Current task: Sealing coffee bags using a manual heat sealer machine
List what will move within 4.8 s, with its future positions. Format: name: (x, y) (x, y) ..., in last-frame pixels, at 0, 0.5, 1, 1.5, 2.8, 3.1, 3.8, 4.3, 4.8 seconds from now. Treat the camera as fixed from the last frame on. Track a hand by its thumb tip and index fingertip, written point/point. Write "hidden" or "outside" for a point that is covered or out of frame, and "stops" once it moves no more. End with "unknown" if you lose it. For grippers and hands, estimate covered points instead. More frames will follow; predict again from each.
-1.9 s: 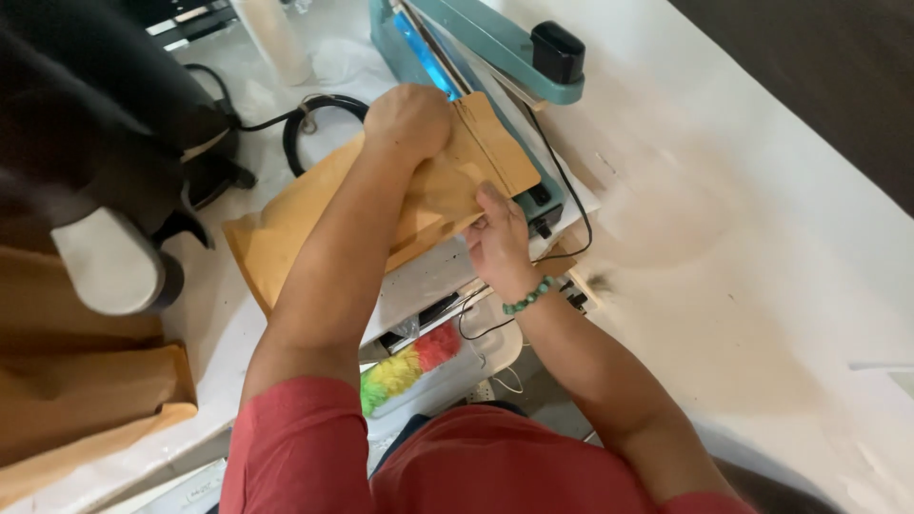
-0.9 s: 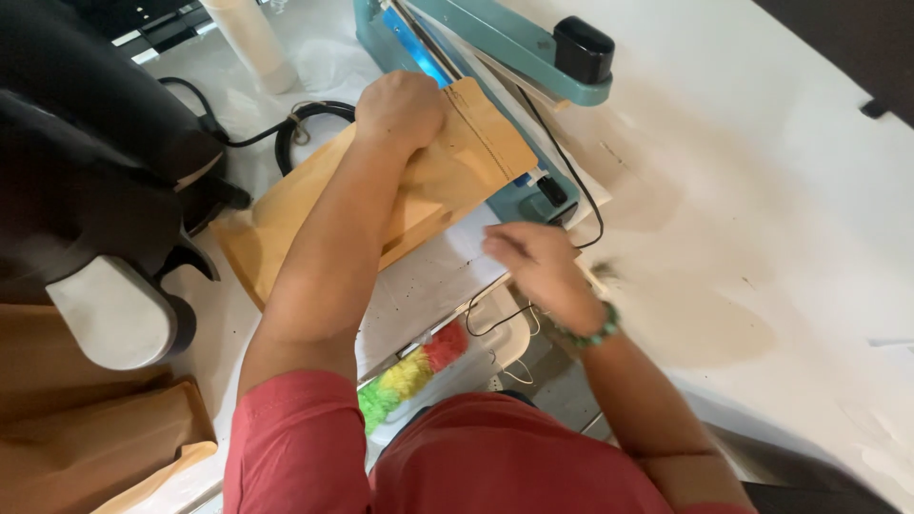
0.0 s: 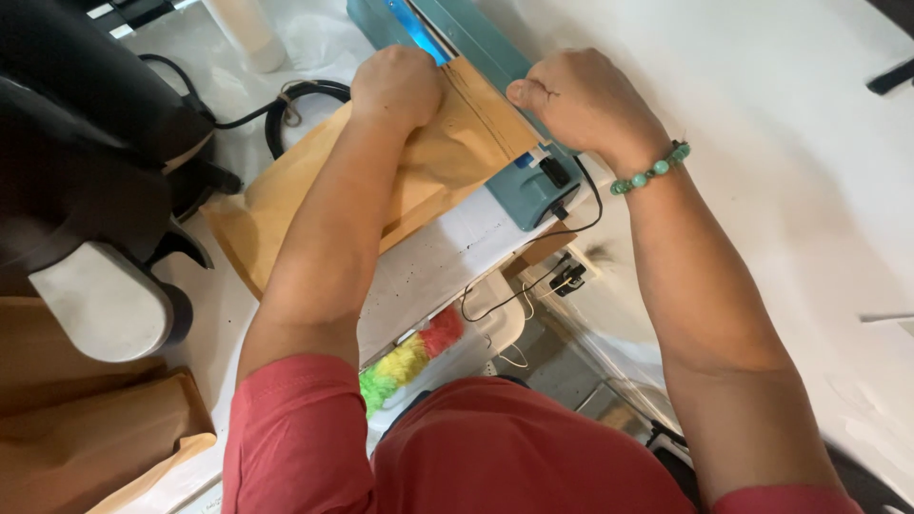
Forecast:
teal heat sealer lever arm: (488, 54) (492, 51) (490, 55) (476, 47) (467, 59) (472, 63) (468, 58) stops
left hand: (412, 84)/(420, 89) (405, 83)/(415, 94) (407, 82)/(415, 90) (411, 88)/(421, 96) (412, 91)/(423, 98) (408, 99)/(422, 99) (410, 104)/(423, 108) stops
right hand: (514, 87)/(567, 105) (521, 76)/(571, 102) (522, 89)/(565, 115) (527, 87)/(564, 117) (519, 107)/(554, 141) (521, 110)/(553, 139) (523, 106)/(553, 137) stops

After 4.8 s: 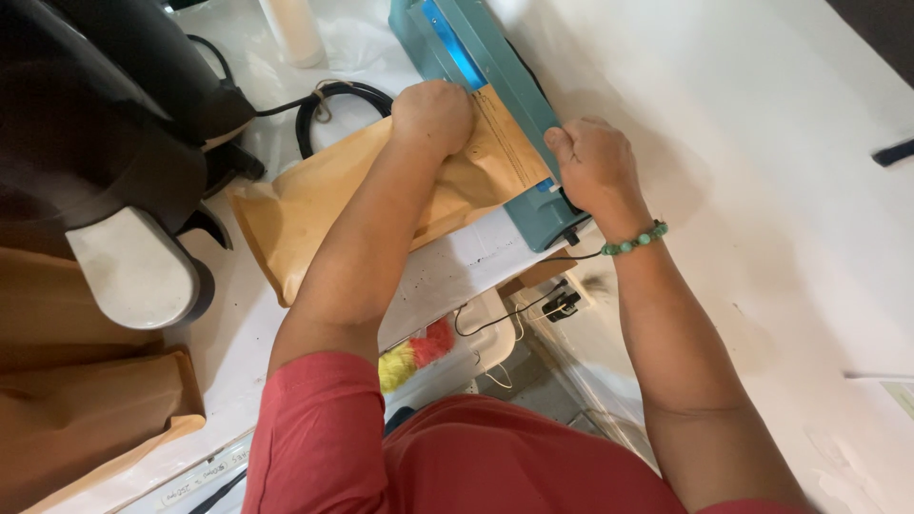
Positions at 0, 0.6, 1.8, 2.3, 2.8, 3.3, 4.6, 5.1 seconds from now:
brown kraft coffee bag: (424, 191) (416, 201) (272, 261) (371, 253) (375, 226) (448, 215) (426, 190) (424, 189)
teal heat sealer lever arm: (510, 77) (529, 85) (481, 192) stops
left hand: (442, 116)/(453, 124) (444, 120)/(450, 125) (107, 180)/(115, 147) (238, 307)/(242, 164) (249, 141)/(287, 154) (457, 109)/(456, 121) (450, 102)/(456, 104) (453, 99)/(459, 103)
right hand: (553, 129)/(576, 164) (584, 99)/(585, 119) (296, 72)/(307, 75) (376, 252)/(372, 170) (431, 243)/(455, 275) (498, 247)/(504, 240) (501, 188)/(480, 178) (628, 59)/(663, 60)

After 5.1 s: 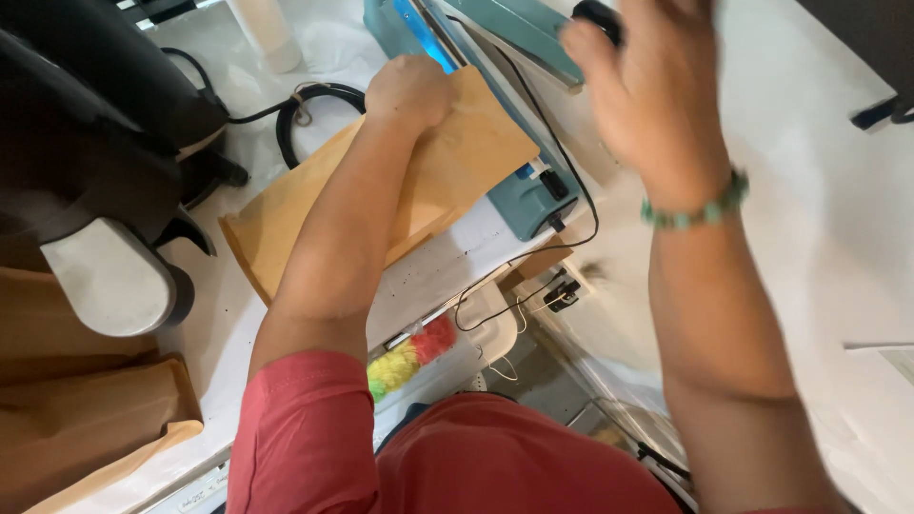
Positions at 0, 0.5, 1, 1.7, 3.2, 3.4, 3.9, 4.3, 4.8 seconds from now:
brown kraft coffee bag: (404, 183) (405, 183) (405, 186) (407, 193) (406, 191) (407, 189) (401, 192) (399, 218) (372, 217)
teal heat sealer lever arm: (517, 23) (487, 56) (482, 68) (469, 66) (470, 67) (466, 64) (476, 69) (488, 243) (488, 243)
left hand: (425, 91)/(432, 95) (424, 93)/(432, 96) (422, 94)/(432, 100) (425, 100)/(434, 105) (420, 106)/(432, 112) (424, 103)/(432, 108) (413, 110)/(426, 119) (425, 120)/(434, 137) (262, 79)/(251, 134)
right hand: (576, 36)/(610, 34) (522, 94)/(565, 125) (517, 116)/(552, 147) (517, 120)/(551, 150) (521, 120)/(547, 149) (523, 122)/(548, 149) (568, 74)/(589, 52) (516, 205)/(517, 179) (465, 90)/(494, 119)

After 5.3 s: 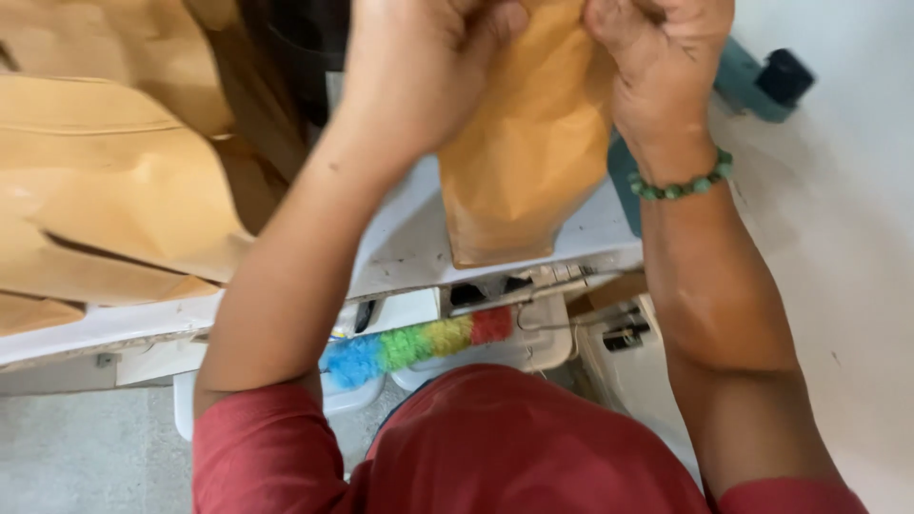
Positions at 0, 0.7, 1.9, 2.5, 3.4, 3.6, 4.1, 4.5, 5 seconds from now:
brown kraft coffee bag: (521, 136) (523, 166) (535, 209) outside outside outside outside outside outside
left hand: (509, 10)/(480, 36) (480, 65)/(508, 5) (495, 217)/(466, 176) outside outside outside outside outside outside
right hand: (583, 1)/(614, 35) (613, 36)/outside (536, 146)/(634, 135) outside outside outside unknown

